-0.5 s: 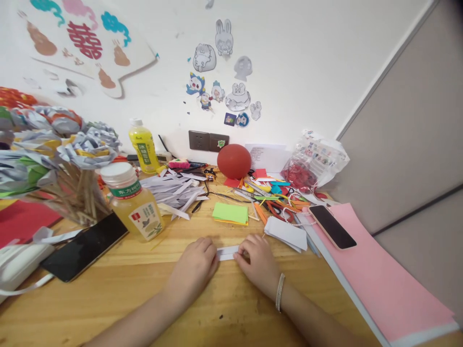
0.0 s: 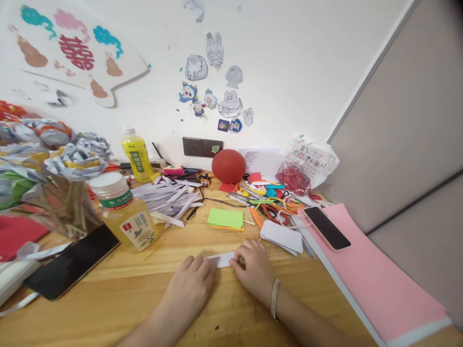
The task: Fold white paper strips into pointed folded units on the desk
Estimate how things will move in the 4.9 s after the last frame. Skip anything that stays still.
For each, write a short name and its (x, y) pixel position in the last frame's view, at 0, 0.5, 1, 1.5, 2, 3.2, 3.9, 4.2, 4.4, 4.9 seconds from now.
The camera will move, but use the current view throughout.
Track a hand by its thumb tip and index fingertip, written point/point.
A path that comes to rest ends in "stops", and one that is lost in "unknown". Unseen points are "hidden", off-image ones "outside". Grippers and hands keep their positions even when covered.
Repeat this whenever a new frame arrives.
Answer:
white paper strip: (223, 259) (221, 260) (224, 260) (221, 262) (223, 262) (225, 275) (223, 266) (224, 267) (225, 267) (225, 273)
left hand: (209, 272)/(216, 268) (201, 282)/(212, 269) (211, 271)/(217, 270) (211, 263)/(209, 274) (210, 261)/(209, 262) (217, 274)/(204, 290) (215, 270)/(207, 285) (215, 269)/(209, 284) (213, 269)/(210, 275) (216, 271)/(211, 285)
right hand: (233, 259)/(236, 263) (239, 258)/(241, 259) (232, 265)/(229, 262) (231, 261)/(232, 266) (229, 265)/(232, 261) (230, 273)/(235, 286) (234, 260)/(238, 279) (234, 261)/(239, 279) (234, 262)/(238, 279) (232, 266)/(233, 276)

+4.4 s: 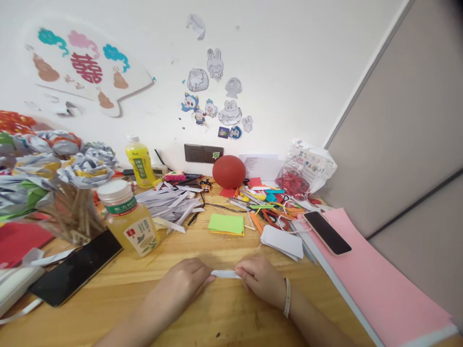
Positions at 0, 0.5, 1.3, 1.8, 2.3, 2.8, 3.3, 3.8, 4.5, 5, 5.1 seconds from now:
white paper strip: (226, 274) (226, 280) (228, 282) (206, 229) hidden hidden hidden hidden hidden hidden hidden
white paper strip: hidden hidden hidden hidden hidden hidden (273, 240) (223, 271) (223, 264) (230, 268) (230, 268)
left hand: (213, 275)/(210, 282) (217, 278)/(212, 292) (216, 285)/(209, 299) (216, 270)/(202, 291) (216, 278)/(200, 298) (214, 279)/(208, 297) (214, 281)/(208, 298) unknown
right hand: (234, 269)/(239, 286) (233, 273)/(234, 283) (234, 279)/(232, 284) (221, 220)/(217, 225) (207, 210)/(197, 202) (283, 247)/(275, 236) (280, 239)/(272, 234) (229, 276)/(227, 281) (230, 262)/(224, 263) (229, 276)/(226, 267) (229, 276)/(227, 268)

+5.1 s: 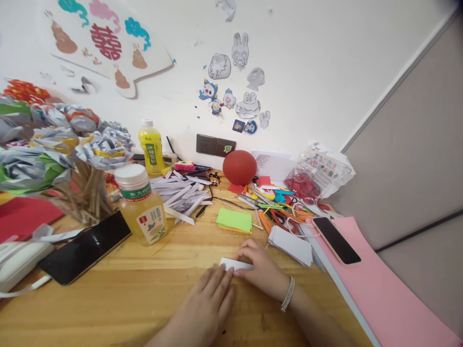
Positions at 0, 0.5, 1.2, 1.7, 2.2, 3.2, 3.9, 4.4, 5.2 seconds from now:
white paper strip: (236, 264) (236, 265) (235, 264) (235, 264) (240, 268) (228, 264) (223, 283) (222, 286) (225, 274)
left hand: (231, 308)/(235, 288) (231, 306)/(234, 287) (229, 308)/(235, 287) (229, 308)/(235, 286) (229, 314)/(235, 287) (223, 269)/(220, 276) (240, 276)/(229, 292) (240, 278)/(230, 295) (232, 294)/(226, 294)
right hand: (235, 273)/(233, 264) (233, 274)/(234, 262) (233, 274)/(237, 264) (233, 272)/(237, 264) (256, 277)/(262, 269) (235, 261)/(243, 257) (231, 264)/(238, 285) (230, 266)/(234, 286) (231, 273)/(236, 288)

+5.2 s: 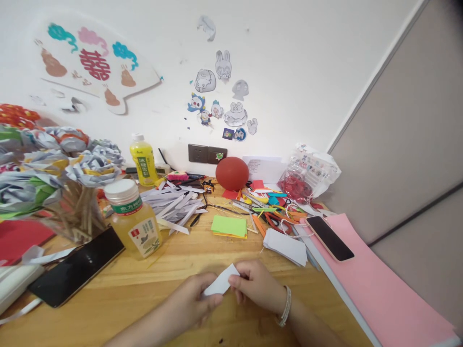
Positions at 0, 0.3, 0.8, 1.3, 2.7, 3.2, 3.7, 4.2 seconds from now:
white paper strip: (221, 281) (219, 276) (220, 269) (222, 273) (222, 265) stops
left hand: (228, 301)/(223, 302) (220, 292)/(206, 293) (214, 278)/(207, 277) (219, 276)/(221, 271) (218, 288)/(224, 290) (217, 286)/(222, 287) (213, 284)/(220, 288) (221, 284)/(223, 288)
right hand: (226, 280)/(232, 294) (228, 274)/(235, 287) (227, 266)/(232, 285) (226, 280)/(237, 287) (232, 282)/(228, 287) (230, 286)/(228, 290) (228, 287)/(232, 291) (226, 285)/(233, 283)

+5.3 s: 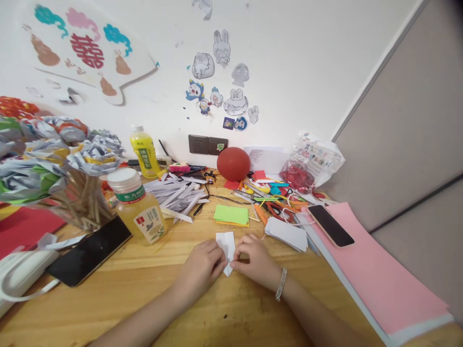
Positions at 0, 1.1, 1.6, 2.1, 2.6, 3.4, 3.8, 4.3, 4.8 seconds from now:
white paper strip: (226, 251) (226, 250) (228, 251) (227, 253) (227, 250) (227, 235) (229, 237) (227, 264) (226, 263)
left hand: (227, 259)/(224, 266) (224, 260)/(220, 263) (223, 260)/(220, 263) (223, 260)/(220, 262) (222, 260)/(218, 254) (219, 280)/(234, 267) (214, 257)/(225, 250) (220, 267)/(234, 265) (219, 266)/(215, 278)
right hand: (230, 265)/(235, 264) (234, 258)/(237, 264) (231, 283)/(227, 285) (238, 273)/(231, 271) (233, 287)/(228, 283) (247, 253)/(242, 240) (242, 255)/(239, 250) (228, 279)/(231, 261) (232, 271)/(228, 269)

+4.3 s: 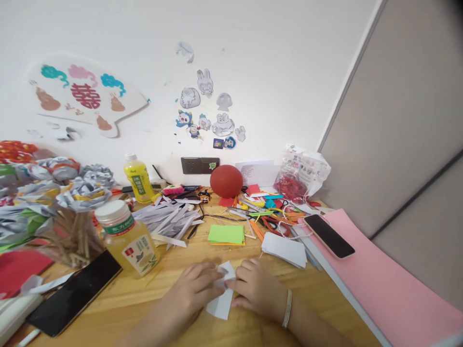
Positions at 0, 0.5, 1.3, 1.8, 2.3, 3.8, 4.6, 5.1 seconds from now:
white paper strip: (223, 291) (222, 291) (227, 293) (227, 284) (228, 281) (229, 282) (228, 284) (225, 285)
left hand: (215, 296)/(230, 292) (214, 295)/(211, 309) (220, 305)/(216, 319) (222, 296)/(222, 304) (224, 292)/(223, 300) (226, 295)/(223, 298) (218, 283)/(221, 270) (212, 290)/(208, 299)
right hand: (226, 309)/(228, 287) (229, 299)/(225, 297) (234, 316)/(233, 306) (232, 299)/(234, 300) (232, 293)/(237, 296) (245, 303)/(235, 304) (245, 317)/(232, 320) (236, 301)/(245, 297)

